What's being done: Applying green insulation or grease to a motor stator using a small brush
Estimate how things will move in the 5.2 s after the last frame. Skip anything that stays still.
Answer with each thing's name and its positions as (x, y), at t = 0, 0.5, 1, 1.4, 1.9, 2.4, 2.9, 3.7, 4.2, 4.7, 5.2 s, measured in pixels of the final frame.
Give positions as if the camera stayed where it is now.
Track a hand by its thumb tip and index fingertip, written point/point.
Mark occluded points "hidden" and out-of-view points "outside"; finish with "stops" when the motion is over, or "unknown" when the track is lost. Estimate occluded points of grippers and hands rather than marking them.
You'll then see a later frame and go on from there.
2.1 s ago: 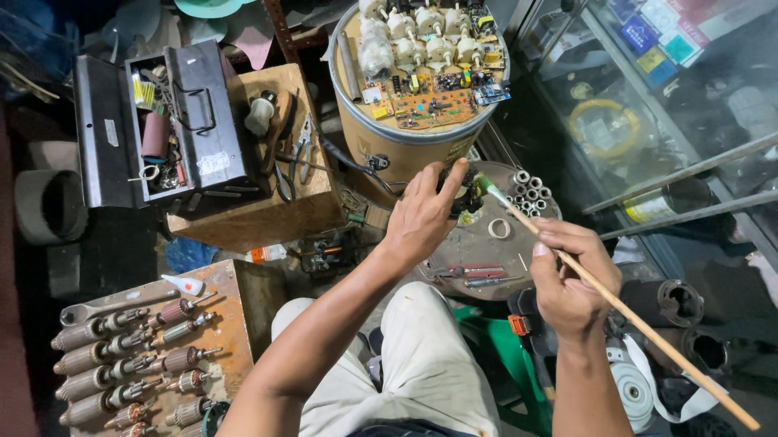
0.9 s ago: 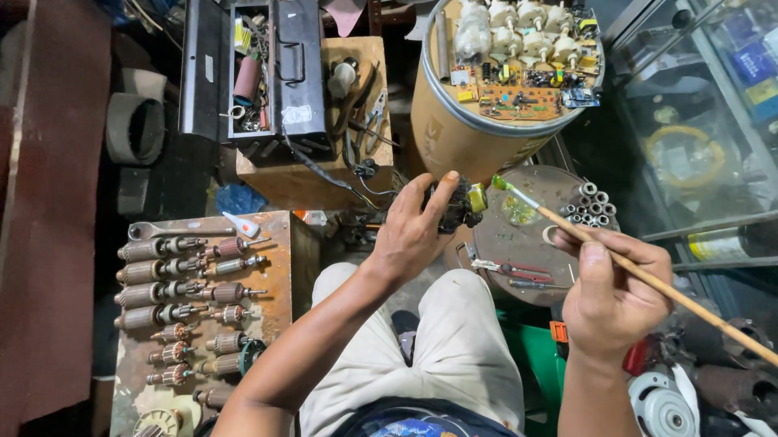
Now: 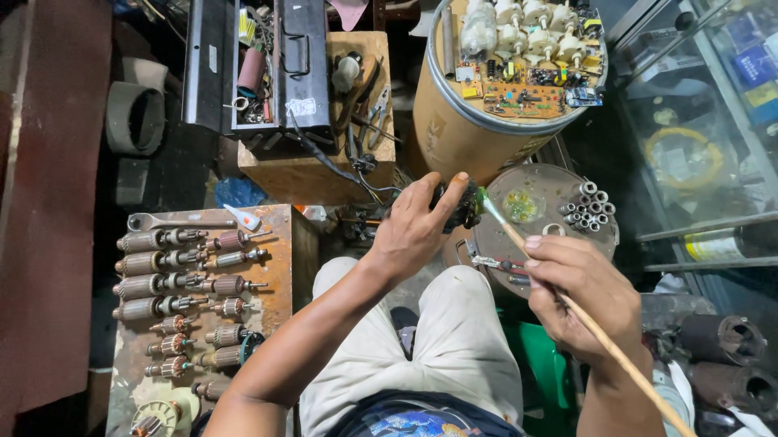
black motor assembly with yellow coil: (463, 206) (465, 206) (462, 208) (458, 210) (458, 212) (458, 211) (459, 212) (460, 210) (465, 207) (487, 215) (500, 202)
long wooden paintbrush: (583, 318) (587, 318) (592, 317) (595, 318) (597, 316) (612, 321) (631, 322) (636, 325) (643, 318) (604, 256) (547, 249)
left hand: (442, 219)/(462, 176) (441, 218)/(463, 178) (458, 230)/(460, 171) (463, 241)/(455, 167) (473, 250)/(452, 176) (476, 253)/(453, 181) (476, 251)/(464, 193) (467, 247)/(475, 192) (469, 240)/(474, 189) (502, 222)/(493, 205) (507, 202)/(503, 200)
right hand: (532, 275)/(532, 267) (535, 279)/(535, 271) (545, 281)/(547, 275) (544, 280)/(549, 274) (541, 278)/(547, 274) (558, 281)/(568, 281) (575, 290)/(594, 287) (585, 298)/(602, 296) (595, 295)/(612, 293) (568, 236)/(569, 232) (526, 230)/(527, 224)

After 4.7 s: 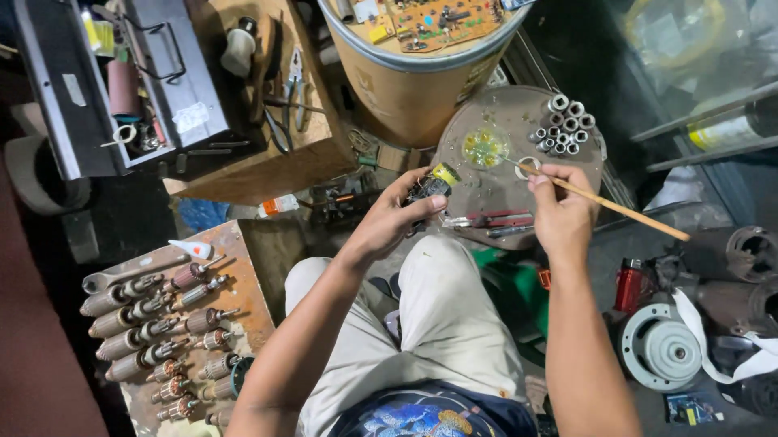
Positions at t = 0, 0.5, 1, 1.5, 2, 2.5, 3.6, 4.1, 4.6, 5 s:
black motor assembly with yellow coil: (432, 189) (457, 153) (458, 154) (458, 153) (464, 160) (467, 159) (416, 166) (340, 238) (299, 281) (299, 285)
long wooden paintbrush: (588, 195) (525, 193) (528, 189) (561, 191) (553, 184) (558, 184) (597, 200) (555, 313) (530, 381) (549, 391)
left hand: (445, 200)/(440, 170) (463, 154)/(464, 147) (466, 157)/(464, 147) (465, 155)/(462, 145) (470, 163)/(467, 153) (476, 164)/(471, 153) (427, 177)/(422, 147) (347, 276)/(352, 205) (310, 333)/(315, 236) (308, 337)/(310, 240)
right hand: (541, 180)/(543, 173) (498, 175)/(496, 168) (493, 174)/(494, 171) (523, 170)/(523, 170) (514, 174)/(514, 172) (523, 176)/(520, 175) (575, 191)/(580, 177) (502, 297)/(521, 290) (466, 354)/(479, 362) (496, 370)/(508, 376)

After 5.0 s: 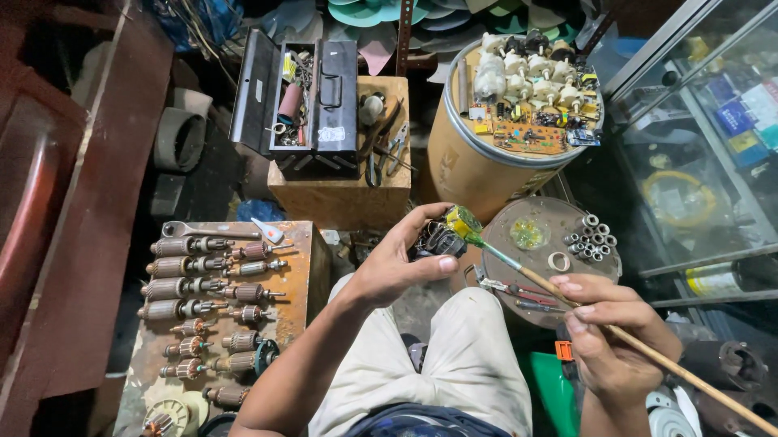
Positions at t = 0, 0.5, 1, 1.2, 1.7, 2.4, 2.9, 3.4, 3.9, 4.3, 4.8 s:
black motor assembly with yellow coil: (445, 235) (447, 241) (448, 235) (450, 234) (452, 233) (458, 233) (461, 238) stops
long wooden paintbrush: (616, 331) (618, 327) (619, 328) (622, 332) (636, 318) (606, 281) (582, 271) (617, 311) (618, 325) (599, 332) (603, 334)
left hand: (448, 266)/(455, 213) (466, 278)/(458, 212) (451, 264)/(456, 213) (448, 257)/(457, 216) (453, 259)/(459, 219) (437, 240)/(462, 206) (440, 244)/(469, 212) (437, 229)/(473, 221) (439, 229)/(473, 220) stops
right hand: (573, 324)/(589, 316) (572, 317)/(591, 310) (573, 318)/(590, 312) (578, 322)/(597, 315) (611, 317)/(636, 312) (607, 277)/(606, 268) (586, 268)/(586, 261) (574, 301)/(600, 292) (599, 326)/(627, 328) (561, 321)/(589, 323) (569, 323)/(594, 324)

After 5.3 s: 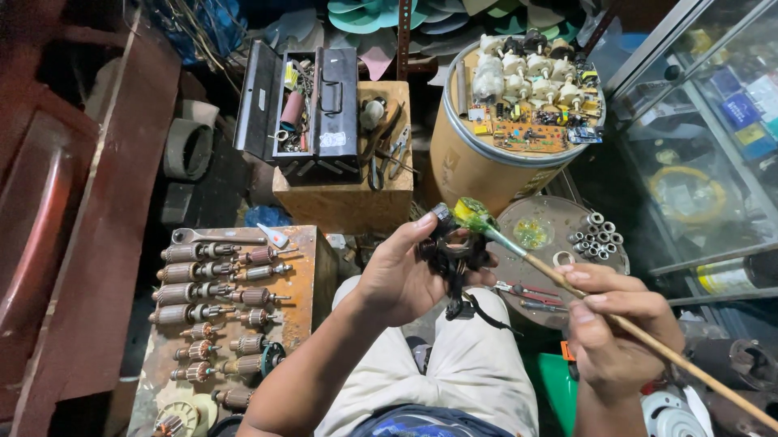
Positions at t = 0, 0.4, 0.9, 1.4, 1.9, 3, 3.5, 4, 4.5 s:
long wooden paintbrush: (621, 323) (623, 318) (613, 329) (623, 297) (626, 296) (627, 309) (629, 314) (631, 308) (632, 307)
right hand: (577, 312)/(602, 307) (579, 307)/(603, 303) (560, 313)/(586, 314) (593, 297)/(613, 286) (617, 301)/(640, 290) (603, 309)/(630, 305) (604, 311)/(632, 310) (613, 310)/(637, 305) (619, 312)/(643, 307)

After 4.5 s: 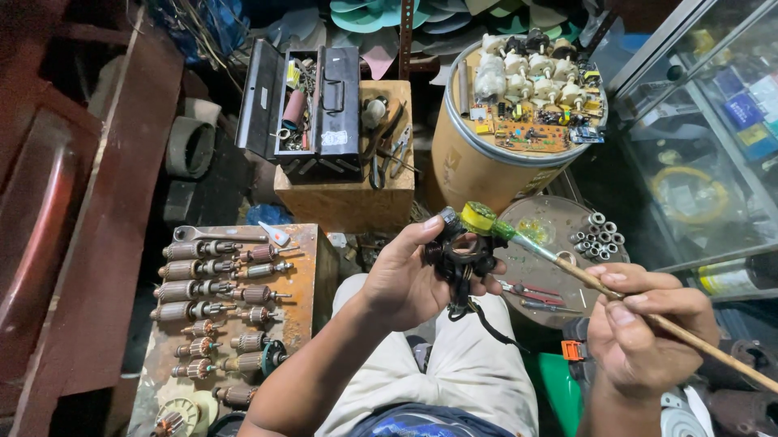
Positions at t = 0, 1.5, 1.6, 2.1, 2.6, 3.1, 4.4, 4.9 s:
long wooden paintbrush: (635, 307) (598, 275) (577, 269) (554, 270) stops
left hand: (431, 223)/(477, 242) (427, 236)/(471, 260) (428, 236)/(478, 255) (427, 245)/(465, 249) (433, 243)/(471, 228) (439, 249)/(455, 223) (446, 256)/(461, 227) (449, 256)/(464, 230)
right hand: (622, 312)/(646, 306) (571, 246)/(571, 230) (536, 239)/(543, 225) (496, 249)/(518, 200) (489, 250)/(513, 196) (484, 243)/(508, 195) (484, 252)/(507, 197) (486, 256)/(509, 200)

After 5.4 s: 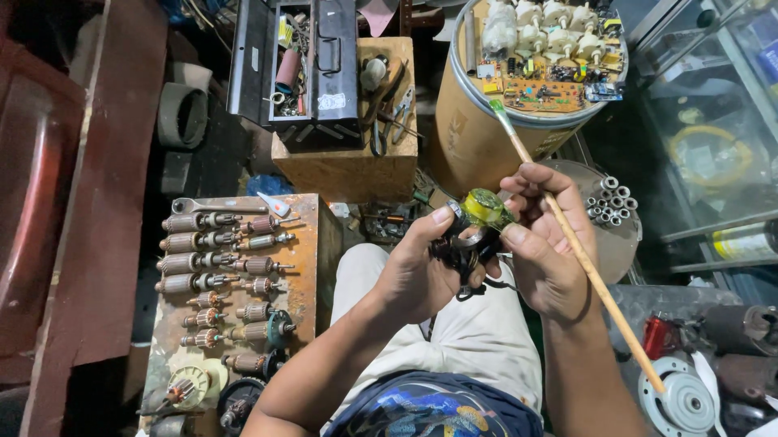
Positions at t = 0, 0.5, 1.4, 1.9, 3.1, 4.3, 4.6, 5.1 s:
black motor assembly with yellow coil: (472, 232) (475, 231) (473, 233) (472, 230) (480, 236) (467, 237) (461, 232) (437, 213)
long wooden paintbrush: (576, 245) (566, 243) (586, 246) (581, 246) (580, 244) (575, 237) (606, 243) (602, 288)
left hand: (443, 212)/(484, 209) (458, 217)/(475, 201) (439, 197)/(494, 229) (442, 201)/(487, 228) (455, 237)/(477, 204) (437, 208)/(479, 238) (436, 215)/(481, 215) (417, 212)/(430, 187)
right hand: (506, 228)/(530, 166) (496, 218)/(525, 166) (513, 219)/(533, 164) (506, 214)/(530, 164) (507, 236)/(529, 165) (495, 236)/(544, 155) (582, 225)/(583, 171) (637, 288)/(581, 258)

